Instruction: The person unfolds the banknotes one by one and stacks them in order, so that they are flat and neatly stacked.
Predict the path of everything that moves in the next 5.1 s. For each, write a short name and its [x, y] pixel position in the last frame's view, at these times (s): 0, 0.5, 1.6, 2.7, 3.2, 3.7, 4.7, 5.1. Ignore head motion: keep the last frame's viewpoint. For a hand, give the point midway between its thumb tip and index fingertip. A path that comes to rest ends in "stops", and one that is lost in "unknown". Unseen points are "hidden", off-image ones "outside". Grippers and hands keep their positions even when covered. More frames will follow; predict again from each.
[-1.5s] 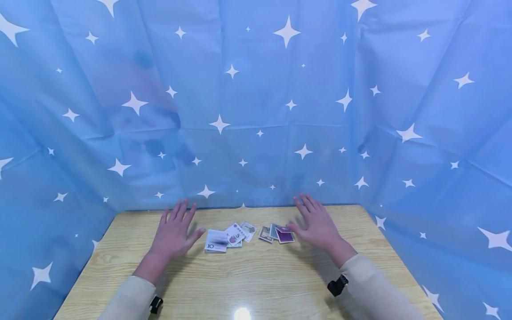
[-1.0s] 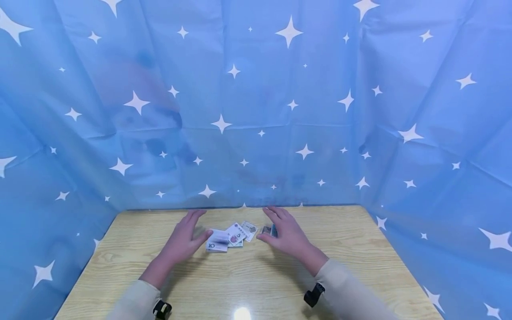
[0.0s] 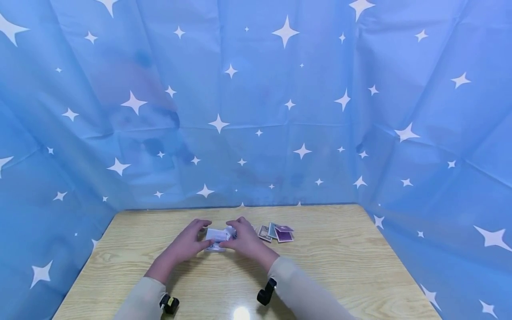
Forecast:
pale blue 10 banknote: [217, 238] [217, 239] [217, 239] [226, 239] [241, 245] [249, 248] [251, 254] [249, 252]
left hand: [218, 232] [220, 238] [220, 240] [229, 232] [245, 235] [252, 237] [255, 244] [255, 242]
right hand: [228, 234] [226, 240] [226, 240] [238, 230] [255, 234] [262, 237] [263, 240] [262, 241]

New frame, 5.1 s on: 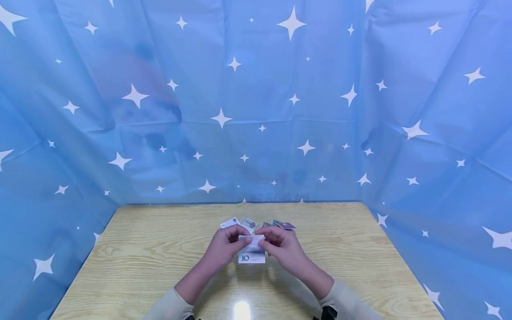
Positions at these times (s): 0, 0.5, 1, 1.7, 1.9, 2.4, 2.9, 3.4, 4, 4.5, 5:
pale blue 10 banknote: [251, 250] [252, 247] [250, 248] [257, 248] [258, 250] [257, 253] [259, 257] [261, 261] [261, 266] stops
left hand: [257, 239] [257, 238] [256, 237] [256, 237] [255, 239] [252, 242] [252, 247] [254, 253] [252, 261] stops
right hand: [264, 239] [264, 239] [265, 239] [266, 240] [266, 240] [271, 241] [276, 245] [276, 250] [275, 257] stops

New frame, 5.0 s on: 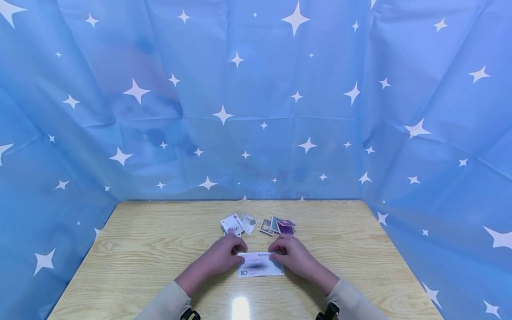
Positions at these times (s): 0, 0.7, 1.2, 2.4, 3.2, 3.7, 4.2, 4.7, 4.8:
purple 5 banknote: [232, 225] [232, 225] [233, 224] [232, 227] [233, 225] [235, 224] [244, 230] [251, 241] [252, 243]
left hand: [252, 257] [240, 229] [240, 220] [238, 226] [238, 219] [239, 218] [244, 224] [251, 238] [252, 239]
right hand: [275, 254] [262, 234] [246, 222] [239, 228] [240, 225] [243, 221] [249, 224] [256, 233] [257, 234]

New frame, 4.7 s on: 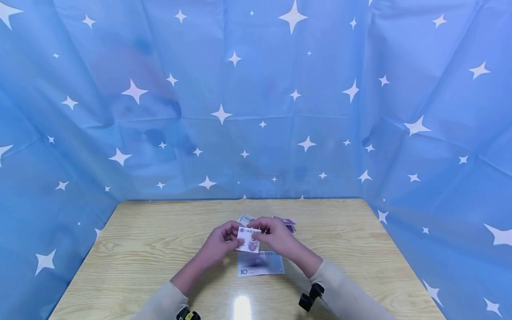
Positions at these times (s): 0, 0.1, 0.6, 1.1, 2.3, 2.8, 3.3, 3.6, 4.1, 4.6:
purple 5 banknote: [249, 240] [249, 242] [254, 250] [254, 253] [253, 249] [261, 250] [261, 252] [262, 255] [262, 260] [261, 262]
left hand: [250, 237] [251, 239] [255, 243] [255, 244] [252, 241] [251, 241] [250, 245] [251, 249] [251, 252] [250, 255]
right hand: [255, 232] [256, 234] [260, 242] [263, 245] [270, 242] [271, 242] [274, 243] [276, 246] [275, 251] [274, 254]

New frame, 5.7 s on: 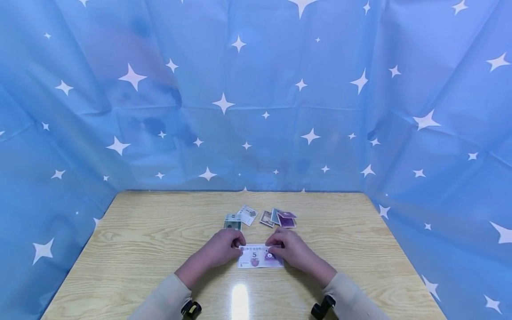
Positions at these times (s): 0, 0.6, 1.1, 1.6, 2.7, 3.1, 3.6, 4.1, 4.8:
left hand: [249, 251] [250, 249] [248, 237] [240, 218] [238, 218] [238, 222] [237, 221] [237, 214] [241, 221]
right hand: [273, 249] [272, 246] [270, 238] [258, 220] [240, 218] [240, 221] [240, 220] [241, 211] [249, 210]

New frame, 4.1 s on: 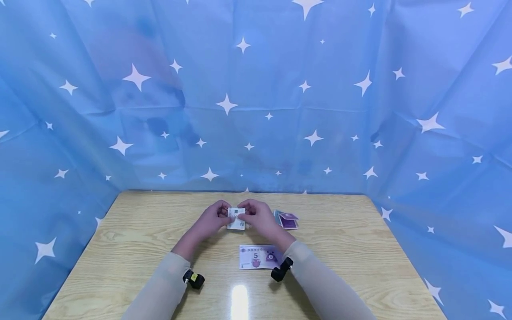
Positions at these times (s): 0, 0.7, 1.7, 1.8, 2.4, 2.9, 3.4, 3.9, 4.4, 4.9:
pale green 2 banknote: [236, 219] [244, 219] [255, 232] [255, 230] [257, 230] [259, 233] stops
left hand: [239, 215] [243, 223] [256, 230] [255, 227] [256, 223] [258, 224] [258, 227] [259, 232] [261, 229] [261, 227]
right hand: [243, 212] [251, 211] [264, 220] [265, 220] [268, 223] [269, 226] [269, 226] [267, 228] [267, 229] [270, 232]

